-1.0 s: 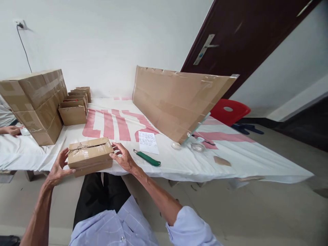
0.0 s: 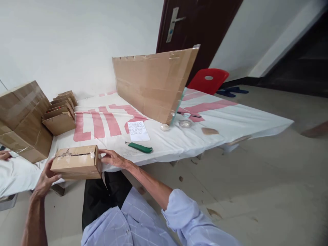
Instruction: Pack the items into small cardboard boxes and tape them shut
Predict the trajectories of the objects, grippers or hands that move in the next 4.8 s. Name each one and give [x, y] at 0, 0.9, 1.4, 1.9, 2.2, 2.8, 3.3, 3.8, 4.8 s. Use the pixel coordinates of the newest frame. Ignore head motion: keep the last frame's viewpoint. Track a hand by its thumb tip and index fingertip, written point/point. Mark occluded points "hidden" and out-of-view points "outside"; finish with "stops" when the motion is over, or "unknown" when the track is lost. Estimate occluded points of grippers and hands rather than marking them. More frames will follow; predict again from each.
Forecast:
small cardboard box: [77, 163] [87, 166] [88, 168] [88, 167] [88, 168] [88, 165] [86, 162] [86, 163] [86, 166]
green utility knife: [140, 147] [140, 147] [133, 149] [102, 149] [102, 149] [128, 151] hidden hidden hidden
left hand: [62, 173]/[56, 158] [73, 178]/[73, 164] [74, 179]/[73, 165] [76, 179]/[70, 161] [76, 179]/[72, 162] [75, 177]/[68, 159] [72, 174]/[65, 155] [72, 176]/[66, 154] [69, 171]/[67, 156]
right hand: [101, 161]/[96, 152] [113, 148]/[111, 144] [138, 152]/[139, 151] [108, 150]/[108, 149] [106, 150]/[107, 151] [129, 152]/[130, 151] [103, 142]/[101, 140] [94, 154]/[95, 155] [83, 158]/[80, 160]

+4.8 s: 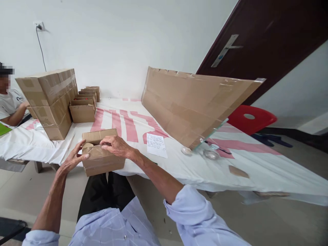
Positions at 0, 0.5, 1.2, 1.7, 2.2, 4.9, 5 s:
small cardboard box: [103, 155] [102, 156] [103, 155] [104, 154] [109, 157] [102, 143] [102, 143]
small wad of clear tape: [187, 151] [187, 151] [187, 151] [187, 151] [187, 151] [193, 145] [177, 148]
left hand: [89, 154]/[87, 140] [89, 153]/[88, 142] [89, 148]/[88, 155] stops
right hand: [103, 147]/[100, 148] [100, 146]/[98, 150] [99, 149]/[99, 154] [98, 156]/[99, 160] [104, 175]/[101, 178] [196, 143]/[199, 148] [186, 149]/[186, 152]

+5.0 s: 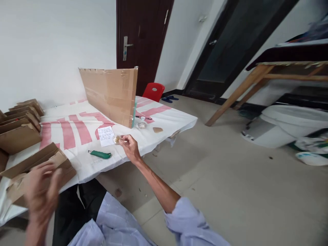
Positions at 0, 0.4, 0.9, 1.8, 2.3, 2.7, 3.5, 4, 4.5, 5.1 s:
small wad of clear tape: [117, 140] [95, 173] [93, 181] [93, 189] [92, 189] [91, 186] [93, 187] [96, 185] [95, 186] [94, 189]
left hand: [69, 171]/[65, 168] [98, 176]/[98, 170] [94, 184]/[97, 180] [92, 184]/[94, 187] [93, 183]/[94, 187] [90, 180]/[91, 183] [90, 183]/[94, 182] [93, 190]/[96, 176] [94, 195]/[94, 177] [94, 195]/[97, 180]
right hand: [119, 140]/[122, 141] [97, 175]/[102, 174] unknown

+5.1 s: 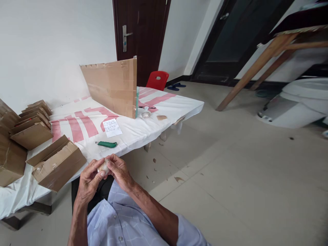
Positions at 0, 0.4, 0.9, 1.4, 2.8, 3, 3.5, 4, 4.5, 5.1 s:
small cardboard box: [58, 164] [58, 164] [58, 164] [58, 164] [58, 164] [58, 164] [58, 164] [58, 164] [58, 164] [58, 171]
small wad of clear tape: [104, 167] [104, 167] [104, 167] [103, 168] [127, 125] [130, 122] [131, 122] [130, 124] [128, 127] [128, 127]
left hand: [104, 172]/[106, 161] [104, 172]/[105, 158] [100, 170]/[103, 159] [99, 173]/[103, 162] [101, 169]/[101, 158] [100, 172]/[101, 162] [90, 176]/[91, 167] [36, 183]/[34, 180] [40, 181]/[35, 173] [50, 183]/[43, 169]
right hand: [108, 163]/[106, 163] [107, 164]/[106, 161] [108, 165]/[105, 162] [108, 164]/[105, 164] [126, 124]/[129, 125] [131, 121]/[132, 121] [132, 121]/[132, 121] [126, 122]/[125, 121] [81, 142]/[80, 142] [77, 154]/[74, 152]

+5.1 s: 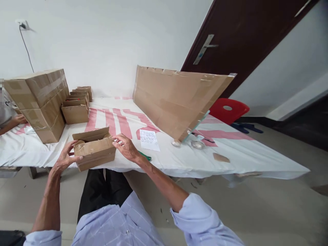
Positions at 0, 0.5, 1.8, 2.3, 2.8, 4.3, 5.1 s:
small cardboard box: [95, 150] [96, 153] [96, 154] [98, 155] [96, 159] [98, 158] [99, 156]
left hand: [83, 156]/[79, 141] [82, 161]/[82, 148] [78, 157]/[82, 148] [88, 165]/[84, 143] [88, 171]/[83, 146] [89, 177]/[82, 146] [89, 172]/[82, 142]
right hand: [113, 143]/[110, 140] [106, 152]/[102, 146] [113, 156]/[110, 161] [112, 166]/[108, 165] [104, 162]/[106, 162] unknown

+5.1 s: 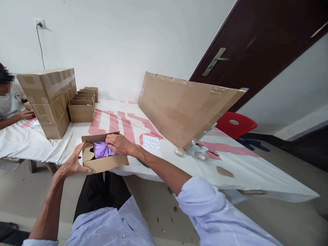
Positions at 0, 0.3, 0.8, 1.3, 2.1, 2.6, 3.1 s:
small cardboard box: [104, 155] [103, 150] [97, 130] [105, 127] stops
purple packet: [104, 149] [115, 132] [131, 141] [122, 150] [113, 150] [117, 138] [120, 129]
left hand: [91, 170]/[86, 140] [90, 159]/[86, 134] [92, 141]/[86, 124] [114, 152]/[108, 140] [104, 146]/[103, 145] [102, 135]/[103, 132] [101, 125]/[104, 121]
right hand: [109, 144]/[109, 148] [121, 124]/[121, 127] [131, 133]/[132, 136] [133, 139]/[121, 140] [120, 147]/[114, 147] [129, 137]/[119, 131] [133, 129]/[124, 120]

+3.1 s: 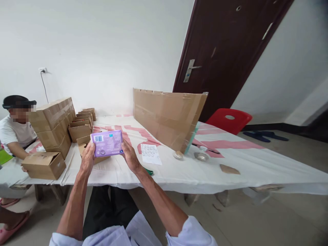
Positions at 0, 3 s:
small cardboard box: [86, 146] [116, 151]
purple packet: [107, 143] [84, 164]
left hand: [94, 142]/[98, 139] [81, 171]/[76, 162]
right hand: [120, 142]/[114, 135] [132, 148]/[134, 151]

